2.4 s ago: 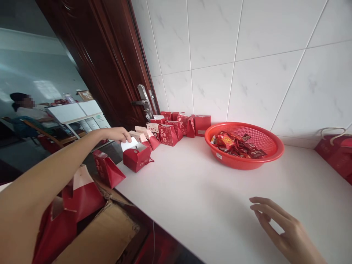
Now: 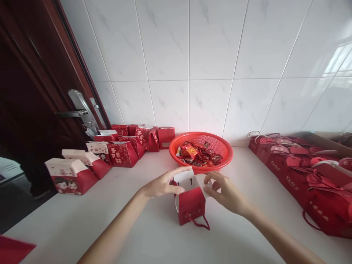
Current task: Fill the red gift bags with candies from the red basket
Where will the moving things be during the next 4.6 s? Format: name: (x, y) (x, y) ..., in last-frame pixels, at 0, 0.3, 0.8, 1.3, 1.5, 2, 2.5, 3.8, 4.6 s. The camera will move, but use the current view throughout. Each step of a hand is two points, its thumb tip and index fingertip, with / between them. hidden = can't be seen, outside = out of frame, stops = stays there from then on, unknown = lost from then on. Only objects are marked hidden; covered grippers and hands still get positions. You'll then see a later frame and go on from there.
handful of silver, yellow and red candies: hidden hidden hidden hidden hidden hidden (202, 150) (206, 147) (208, 146)
left hand: (185, 191)/(192, 168) (168, 206)/(185, 170) (162, 200)/(183, 177) unknown
right hand: (204, 185)/(207, 188) (203, 191)/(206, 191) (211, 161)/(209, 165) (199, 158)/(199, 159) (199, 157)/(199, 157) (199, 157)/(199, 158) (199, 153)/(200, 153) (205, 150)/(205, 149) (206, 149)/(206, 148)

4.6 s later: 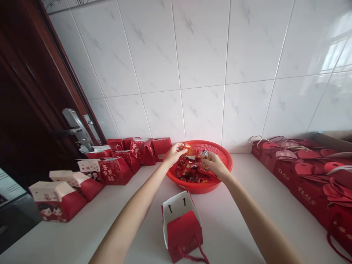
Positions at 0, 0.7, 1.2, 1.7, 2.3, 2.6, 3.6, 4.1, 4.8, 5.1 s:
left hand: (186, 150)/(185, 147) (184, 168)/(182, 168) (181, 172)/(180, 170) (189, 155)/(190, 148) (194, 160)/(195, 154) (185, 159)/(190, 155) (197, 165)/(200, 163) (193, 157)/(194, 149) (191, 185)/(194, 178) (191, 186)/(193, 180)

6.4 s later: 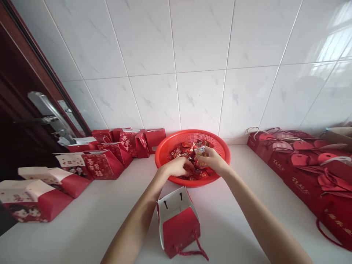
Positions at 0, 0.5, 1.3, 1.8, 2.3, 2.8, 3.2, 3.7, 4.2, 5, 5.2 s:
red plastic basket of candies: (193, 158) (193, 158) (193, 158) (193, 158) (192, 158) (192, 160) (191, 150) (193, 141) (192, 140) stops
handful of silver, yellow and red candies: (200, 153) (199, 154) (199, 151) (207, 148) (202, 154) (197, 162) (196, 163) (200, 158) (196, 163) (188, 168) (194, 170)
left hand: (186, 175)/(194, 171) (186, 178)/(193, 177) (194, 152)/(193, 156) (195, 179)/(205, 175) (195, 182)/(204, 181) (193, 181)/(192, 185) (192, 173)/(194, 176) (194, 164)/(197, 166) (190, 161)/(192, 165) (182, 148)/(184, 149) (188, 156)/(190, 158)
right hand: (197, 159)/(198, 154) (197, 160)/(196, 155) (192, 158)/(197, 152) (198, 154)/(204, 150) (199, 164)/(200, 158) (200, 171)/(197, 164) (199, 169)/(195, 164) (199, 161)/(197, 155) (194, 166)/(190, 159) (180, 173)/(183, 168) (184, 172)/(189, 168)

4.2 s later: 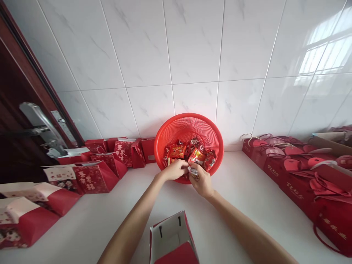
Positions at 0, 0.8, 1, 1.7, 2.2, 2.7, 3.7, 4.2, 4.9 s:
handful of silver, yellow and red candies: (193, 172) (186, 177) (192, 179) (197, 189) stops
left hand: (187, 170)/(189, 174) (179, 157)/(181, 157) (185, 165)/(187, 166) (192, 192)/(191, 189) (191, 193)/(188, 191) (189, 194)/(189, 191) (169, 173)/(174, 167) (165, 159)/(165, 153) (172, 154)/(176, 153)
right hand: (191, 175)/(188, 168) (178, 183)/(180, 178) (182, 182)/(186, 177) (190, 188)/(193, 188) (189, 188)/(191, 186) (190, 189)/(192, 184) (189, 189)/(191, 188) stops

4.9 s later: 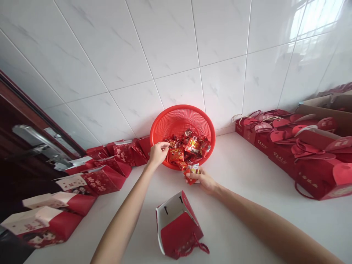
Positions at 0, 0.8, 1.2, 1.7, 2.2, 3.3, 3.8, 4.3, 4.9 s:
red gift box with rope handles: (178, 225) (178, 225) (178, 225) (178, 225) (178, 225) (178, 225) (191, 240) (195, 236) (194, 233)
handful of silver, yellow and red candies: (193, 174) (193, 174) (193, 174) (194, 176) (194, 178) (176, 192) (193, 200) (187, 199) (183, 194)
red and orange snack packet: hidden (175, 145) (177, 149) (184, 172) (182, 178) (153, 214) (184, 225) (180, 230) hidden
left hand: (168, 148)/(171, 146) (178, 146)/(176, 149) (181, 151)/(179, 148) (181, 177)/(183, 172) (173, 180)/(175, 176) (176, 226)/(181, 204) (177, 255)/(177, 189) (180, 254)/(178, 189) (181, 245)/(181, 189)
right hand: (186, 175)/(186, 173) (186, 176)/(187, 175) (186, 175)/(187, 174) (188, 170)/(187, 172) (187, 178)/(186, 174) (163, 221)/(168, 195) (191, 220)/(184, 215) (181, 219)/(180, 212) (173, 210)/(178, 197)

